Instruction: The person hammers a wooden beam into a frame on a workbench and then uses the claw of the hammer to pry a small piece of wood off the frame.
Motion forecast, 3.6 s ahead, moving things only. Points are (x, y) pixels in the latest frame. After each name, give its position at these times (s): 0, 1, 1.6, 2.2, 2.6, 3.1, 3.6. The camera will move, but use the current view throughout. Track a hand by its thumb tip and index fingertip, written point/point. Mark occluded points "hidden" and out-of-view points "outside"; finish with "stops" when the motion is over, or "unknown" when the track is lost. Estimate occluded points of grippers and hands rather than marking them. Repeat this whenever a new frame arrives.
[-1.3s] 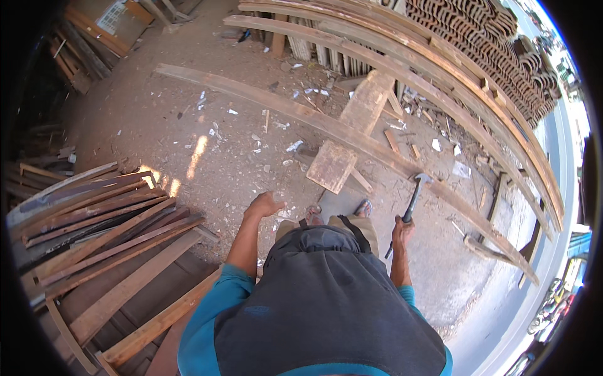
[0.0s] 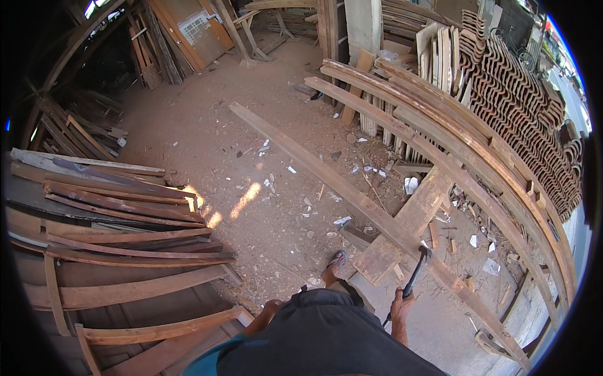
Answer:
claw hammer with black handle: (412, 279) (396, 282) (394, 272) (373, 256) (374, 240) (373, 189) (376, 217)
long wooden beam: (386, 224) (386, 224) (404, 218) (387, 186) (394, 186) (392, 183) (388, 178)
left hand: (287, 305)/(282, 303) (321, 193)/(334, 165) (315, 184)/(332, 172) (328, 174)/(338, 168) (350, 164)/(350, 155) (334, 170)/(347, 156) (334, 169)/(346, 156)
right hand: (400, 288)/(400, 294) (382, 286)/(379, 292) (380, 269)/(377, 274) (355, 254)/(354, 261) (356, 239)/(354, 249) (354, 203)/(367, 203) (363, 231)/(375, 232)

